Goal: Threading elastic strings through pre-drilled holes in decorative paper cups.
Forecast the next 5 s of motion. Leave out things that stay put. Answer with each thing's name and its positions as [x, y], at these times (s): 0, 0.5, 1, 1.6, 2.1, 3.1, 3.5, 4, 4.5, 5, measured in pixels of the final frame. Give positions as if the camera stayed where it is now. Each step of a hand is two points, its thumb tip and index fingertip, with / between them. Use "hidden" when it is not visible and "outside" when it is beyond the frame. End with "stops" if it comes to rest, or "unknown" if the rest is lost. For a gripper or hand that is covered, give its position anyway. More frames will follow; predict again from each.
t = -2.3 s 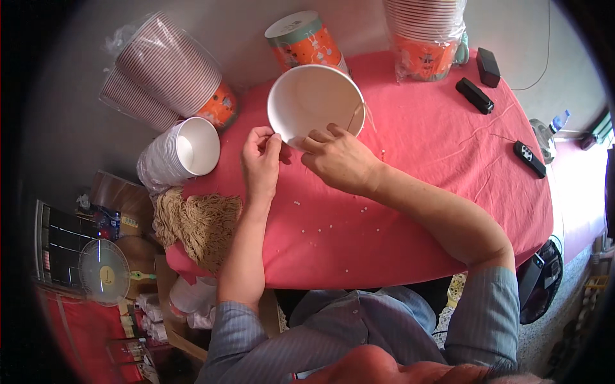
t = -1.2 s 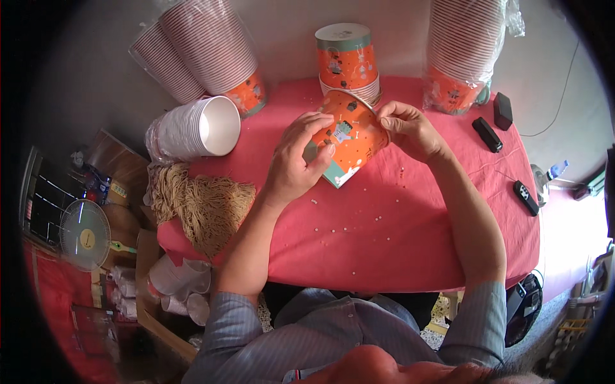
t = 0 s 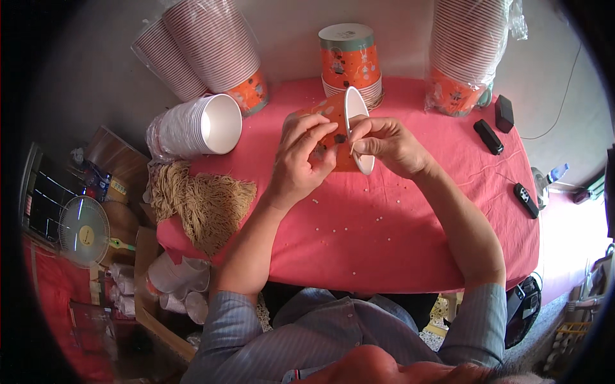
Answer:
orange patterned paper cup: [332, 132] [325, 122] [324, 124] [326, 125] [354, 117] [339, 120] [340, 119] stops
tan elastic string: [352, 150] [358, 141] [359, 141] [349, 143] [347, 144] [361, 118] [356, 120] [357, 120] [354, 129] [349, 153]
left hand: [333, 148]/[334, 126] [345, 155]/[340, 130] [347, 153]/[340, 132] [336, 143]/[331, 134] [336, 143]/[334, 126] [351, 150]/[342, 123] [352, 153]/[343, 127] [351, 151]/[345, 130] [343, 146]/[340, 135] [346, 146]/[342, 138]
right hand: [358, 146]/[352, 144] [360, 131]/[354, 129] [362, 130]/[355, 126] [353, 139]/[348, 134] [352, 140]/[347, 137] [368, 115]/[365, 111] [364, 117]/[360, 115] [364, 118]/[361, 117] [355, 127]/[350, 125] [356, 123]/[351, 123]

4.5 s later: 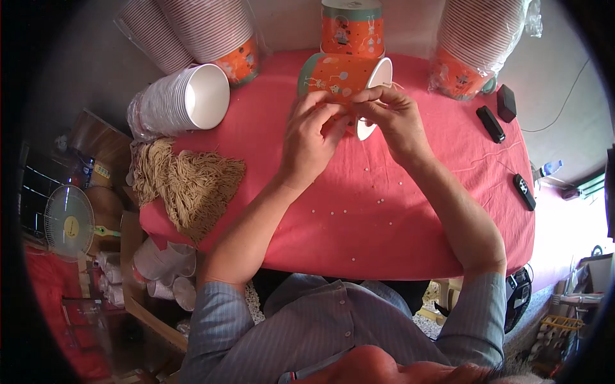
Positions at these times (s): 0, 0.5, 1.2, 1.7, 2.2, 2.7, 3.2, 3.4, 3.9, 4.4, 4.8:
orange patterned paper cup: [346, 88] [346, 90] [383, 113] [382, 107] [375, 98] [379, 104] [381, 106] [382, 107] [377, 105] [347, 93] [326, 77]
tan elastic string: [353, 104] [346, 129] [336, 164] [336, 164] [336, 164] [336, 164] [336, 164] [336, 164] [336, 164] [328, 169] [342, 168]
left hand: [344, 121]/[343, 109] [347, 121]/[344, 112] [331, 111]/[326, 106] [332, 119]/[332, 117] [333, 118]/[331, 116] [330, 119]/[328, 117] [329, 117]/[327, 111] [329, 114]/[326, 105] [324, 112]/[320, 99] [292, 99]/[287, 81] [280, 92]/[277, 79]
right hand: [359, 101]/[354, 99] [361, 97]/[355, 96] [351, 107]/[344, 97] [346, 121]/[343, 114] [340, 119]/[336, 113] [343, 115]/[340, 109] [343, 113]/[340, 111] [344, 114]/[343, 114] [340, 117]/[342, 115] [343, 163]/[333, 161] [349, 173]/[340, 169]

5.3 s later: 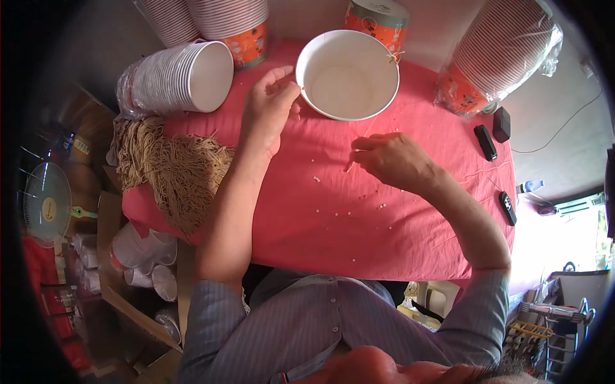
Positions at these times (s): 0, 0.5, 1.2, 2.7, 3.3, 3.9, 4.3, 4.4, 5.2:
orange patterned paper cup: [347, 76] [352, 79] [406, 117] [421, 179] [421, 180] [415, 185] [401, 179] [400, 177] [395, 184]
tan elastic string: [354, 156] [345, 167] [326, 106] [307, 154] [307, 153] [308, 153] [306, 152] [306, 152] [294, 146]
left hand: [299, 84]/[296, 72] [299, 83]/[296, 70] [322, 103]/[328, 91] [304, 183]/[298, 147] [306, 181]/[300, 146] [303, 182]/[298, 148] [301, 171]/[299, 144] [303, 169]/[304, 146] [268, 144]/[270, 144]
right hand: [365, 164]/[359, 161] [359, 171]/[359, 167] [347, 111]/[342, 106] [338, 160]/[340, 158] [334, 159]/[334, 156] [334, 160]/[333, 157] [332, 157]/[332, 156] [330, 156]/[332, 155] [340, 162]/[340, 159]

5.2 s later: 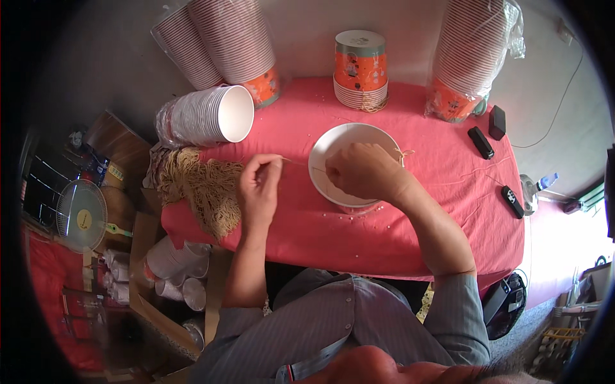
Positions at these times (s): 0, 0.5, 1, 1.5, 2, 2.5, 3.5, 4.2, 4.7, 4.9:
tan elastic string: [304, 164] [310, 149] [314, 153] [333, 162] [325, 157] [320, 156] [318, 170] [320, 163] stops
left hand: [279, 160]/[281, 161] [305, 152]/[306, 144] [310, 158]/[313, 161] [321, 170]/[322, 170] [310, 164]/[315, 169] [311, 163]/[315, 167] [325, 176]/[326, 170] [312, 167]/[312, 171] [320, 168]/[327, 171] [318, 165]/[326, 171]
right hand: [336, 172]/[337, 170] [313, 158]/[311, 155] [320, 148]/[315, 148] [331, 139]/[321, 127] [350, 162]/[345, 155] [337, 151]/[335, 146] [330, 164]/[328, 163] [333, 153]/[333, 151] [327, 162]/[324, 156] [330, 154]/[325, 149]

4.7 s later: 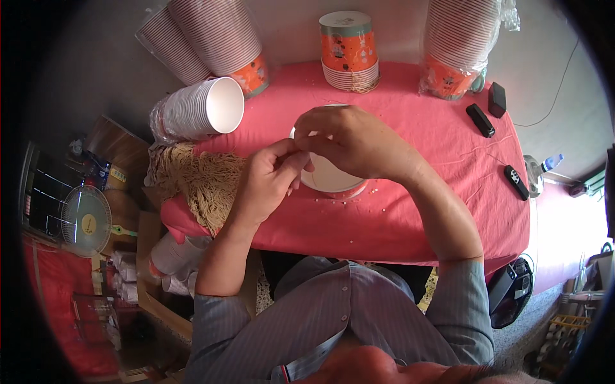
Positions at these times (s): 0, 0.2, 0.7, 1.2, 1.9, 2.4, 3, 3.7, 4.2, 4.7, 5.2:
tan elastic string: [307, 150] [308, 147] [300, 146] [301, 148] [302, 145] [306, 156] [306, 158] [310, 162] [313, 160] [310, 154] [310, 151]
left hand: [304, 152]/[313, 154] [302, 148]/[312, 154] [294, 144]/[302, 159] [291, 143]/[300, 147] [292, 150]/[302, 156] [296, 156]/[303, 163] [298, 161]/[304, 165] [298, 163]/[307, 168] [303, 164]/[312, 165] [300, 153]/[309, 158] [289, 148]/[302, 151]
right hand: [309, 144]/[307, 139] [313, 136]/[308, 131] [314, 148]/[310, 145] [314, 146]/[310, 141] [312, 139]/[309, 133] [313, 146]/[311, 144] [315, 146]/[312, 144] [322, 160]/[316, 152] [324, 158]/[316, 153] [332, 156]/[324, 153] [333, 157]/[327, 154]

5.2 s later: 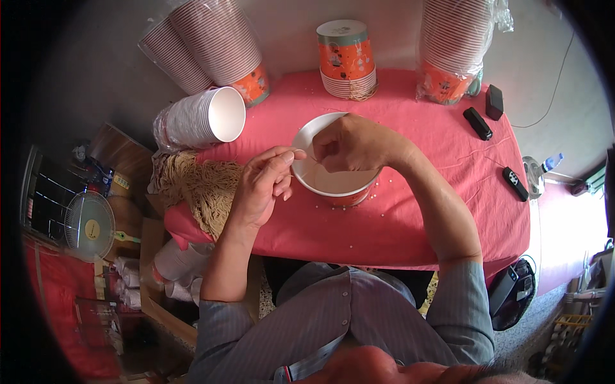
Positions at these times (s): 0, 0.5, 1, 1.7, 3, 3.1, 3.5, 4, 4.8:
orange patterned paper cup: [336, 159] [332, 155] [321, 154] [321, 156] [336, 155] stops
tan elastic string: [308, 158] [299, 153] [301, 162] [311, 137] [293, 162] [295, 161] [295, 165] [296, 171] [342, 150]
left hand: [288, 156]/[301, 159] [267, 164]/[278, 168] [268, 167]/[280, 170] [303, 147]/[301, 137] [289, 165]/[291, 160] [289, 167]/[291, 162] [292, 170]/[293, 165] stops
right hand: [331, 164]/[325, 162] [338, 143]/[337, 140] [326, 163]/[319, 152] [322, 138]/[320, 136] [304, 165]/[301, 157] [305, 160]/[304, 156] [297, 157]/[301, 157] [294, 167]/[295, 164] [383, 120]/[388, 118]

